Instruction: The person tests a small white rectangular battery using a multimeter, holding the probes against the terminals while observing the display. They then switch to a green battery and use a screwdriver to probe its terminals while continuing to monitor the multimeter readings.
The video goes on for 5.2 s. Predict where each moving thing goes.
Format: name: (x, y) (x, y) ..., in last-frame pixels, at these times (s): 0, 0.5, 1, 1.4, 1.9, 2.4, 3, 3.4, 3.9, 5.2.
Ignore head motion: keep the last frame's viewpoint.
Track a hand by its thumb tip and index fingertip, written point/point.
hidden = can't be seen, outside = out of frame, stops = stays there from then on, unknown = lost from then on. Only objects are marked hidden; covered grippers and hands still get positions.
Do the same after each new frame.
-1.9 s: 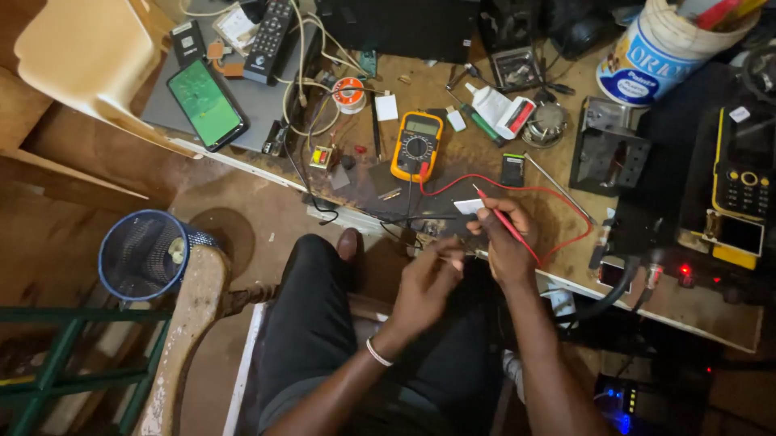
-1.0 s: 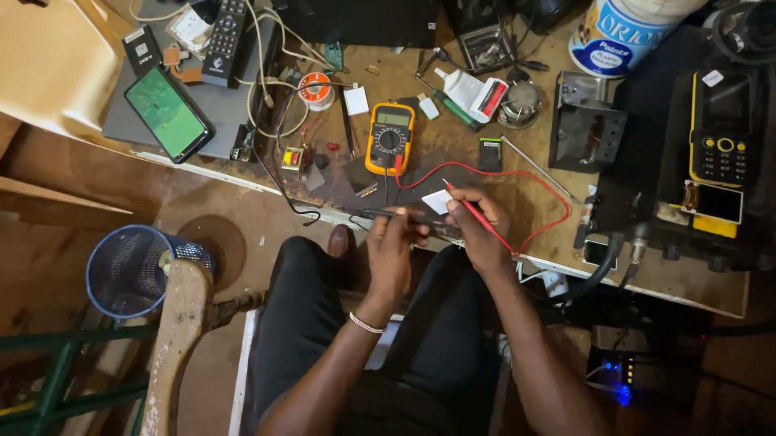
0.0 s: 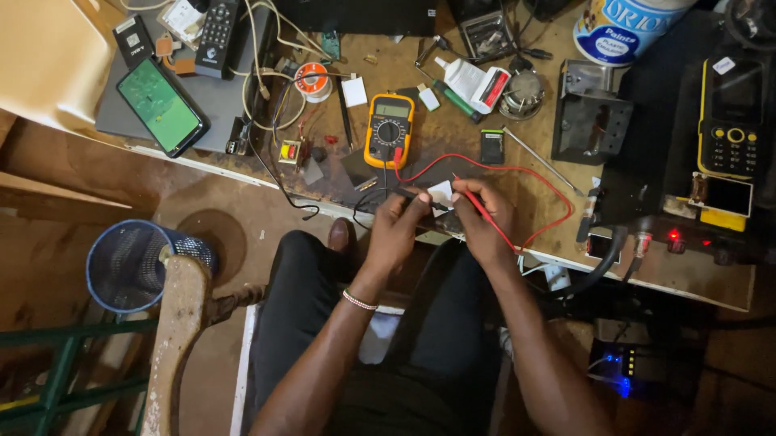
red multimeter probe: (480, 208) (497, 200) (482, 192) (477, 195) (476, 200) (477, 217) (462, 222) (463, 221) (465, 219) (474, 219)
black multimeter probe: (413, 197) (407, 195) (404, 193) (406, 194) (407, 194) (416, 185) (418, 188) (418, 186) (419, 178) (419, 170)
left hand: (430, 197)/(432, 197) (419, 194)/(425, 192) (410, 193)/(419, 187) (411, 195)/(419, 188) (413, 193)/(420, 188) (424, 185)/(433, 185) (427, 186)/(433, 173) (430, 184)/(434, 173) (429, 176)/(434, 183) (433, 168)/(436, 171)
right hand: (457, 192)/(458, 181) (475, 187)/(474, 178) (469, 188)/(461, 192) (458, 192)/(451, 194) (452, 197)/(446, 195) (460, 218)/(459, 205) (453, 217)/(460, 218) (451, 215)/(458, 216) (454, 214)/(460, 211) (459, 210)/(464, 206)

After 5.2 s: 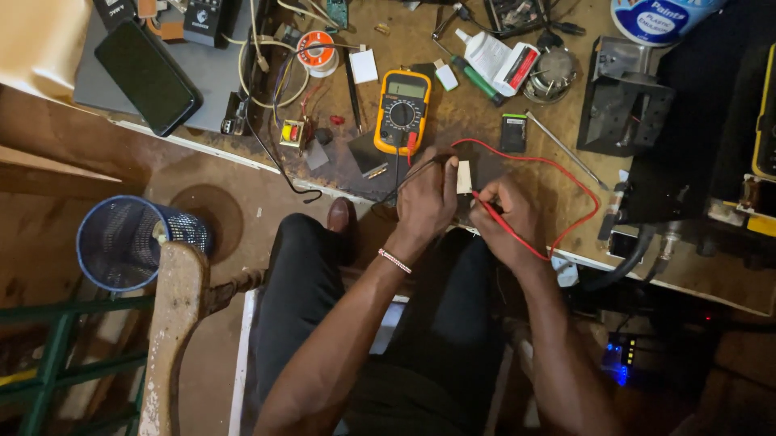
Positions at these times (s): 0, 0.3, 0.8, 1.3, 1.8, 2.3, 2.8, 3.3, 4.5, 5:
right hand: (477, 204)/(483, 199) (477, 205)/(483, 202) (478, 200)/(484, 198) (477, 203)/(484, 198) (473, 209)/(478, 209) (476, 205)/(480, 201) (472, 212)/(476, 205) (476, 201)/(482, 194) (473, 189)/(473, 173) (472, 201)/(470, 176)

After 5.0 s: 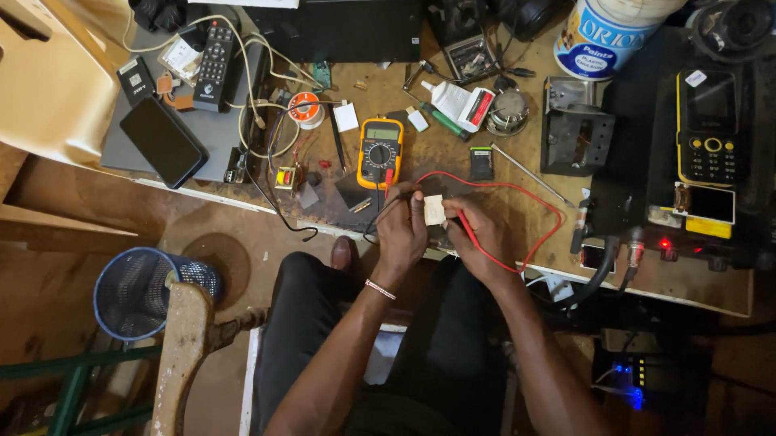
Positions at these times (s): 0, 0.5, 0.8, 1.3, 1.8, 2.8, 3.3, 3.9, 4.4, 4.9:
small white rectangular battery: (434, 210) (433, 207) (435, 207) (444, 198) (440, 198) (446, 210) stops
red multimeter probe: (467, 226) (471, 226) (472, 223) (486, 217) (483, 218) (488, 223) (489, 219) stops
left hand: (416, 193)/(423, 202) (415, 194)/(420, 207) (415, 195)/(422, 212) (411, 192)/(420, 196) (421, 198)/(423, 204) (438, 201)/(436, 209) (436, 203)/(435, 209) (438, 203)/(438, 207) stops
right hand: (447, 224)/(442, 202) (440, 222)/(445, 198) (443, 218)/(450, 196) (458, 208)/(469, 188) (454, 207)/(464, 190) (458, 204)/(454, 200) (461, 205)/(455, 203) (462, 199)/(456, 201) (466, 203)/(459, 205) (468, 202)/(460, 204)

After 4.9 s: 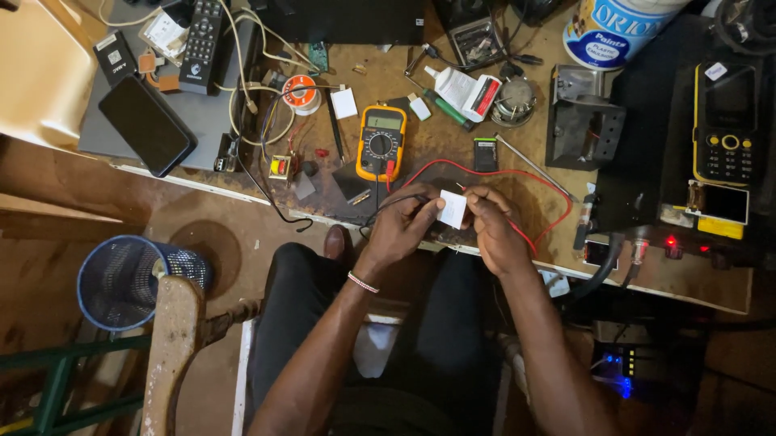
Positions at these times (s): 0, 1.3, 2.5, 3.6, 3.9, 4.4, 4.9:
red multimeter probe: (498, 216) (499, 215) (477, 219) (488, 193) stops
left hand: (441, 201)/(444, 198) (442, 200)/(441, 202) (432, 193)/(435, 190) (453, 212)/(448, 199) stops

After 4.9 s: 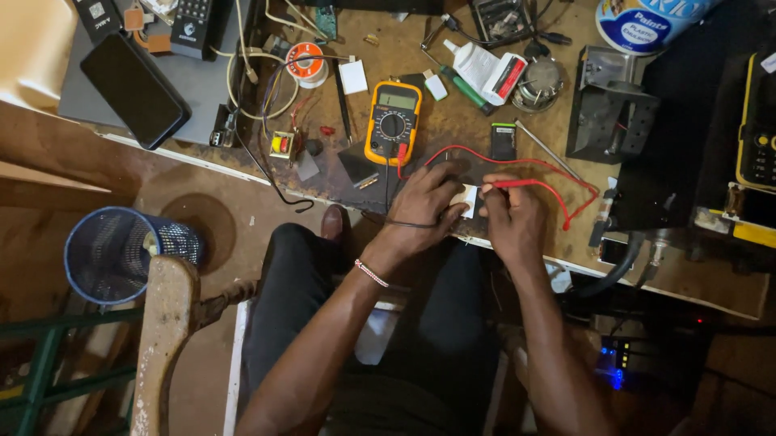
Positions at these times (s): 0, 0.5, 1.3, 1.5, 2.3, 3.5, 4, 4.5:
red multimeter probe: (509, 183) (506, 182) (510, 180) (509, 181) (510, 181) (498, 193) (503, 205) (505, 226)
right hand: (490, 189)/(484, 181) (488, 189)/(483, 181) (492, 188)/(486, 180) (491, 187)/(485, 181) (490, 187)/(485, 181) (483, 209)/(475, 205) (484, 216)/(476, 210) (487, 227)/(482, 219)

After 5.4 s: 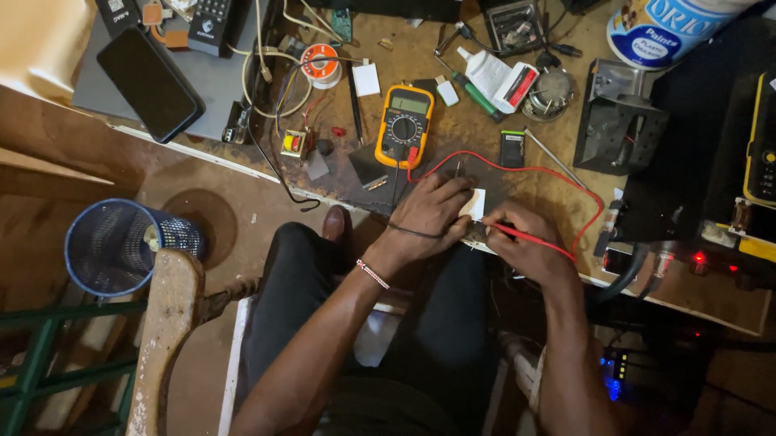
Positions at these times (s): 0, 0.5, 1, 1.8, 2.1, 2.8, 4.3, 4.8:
left hand: (474, 218)/(471, 202) (469, 217)/(471, 200) (469, 216)/(483, 195) (477, 209)/(471, 189) (477, 210)/(469, 191) (476, 213)/(475, 185) stops
right hand: (489, 233)/(489, 223) (494, 227)/(489, 222) (494, 227)/(490, 219) (495, 220)/(502, 213) (485, 219)/(495, 215) (493, 220)/(497, 216) (495, 219)/(499, 215) (497, 214)/(502, 210)

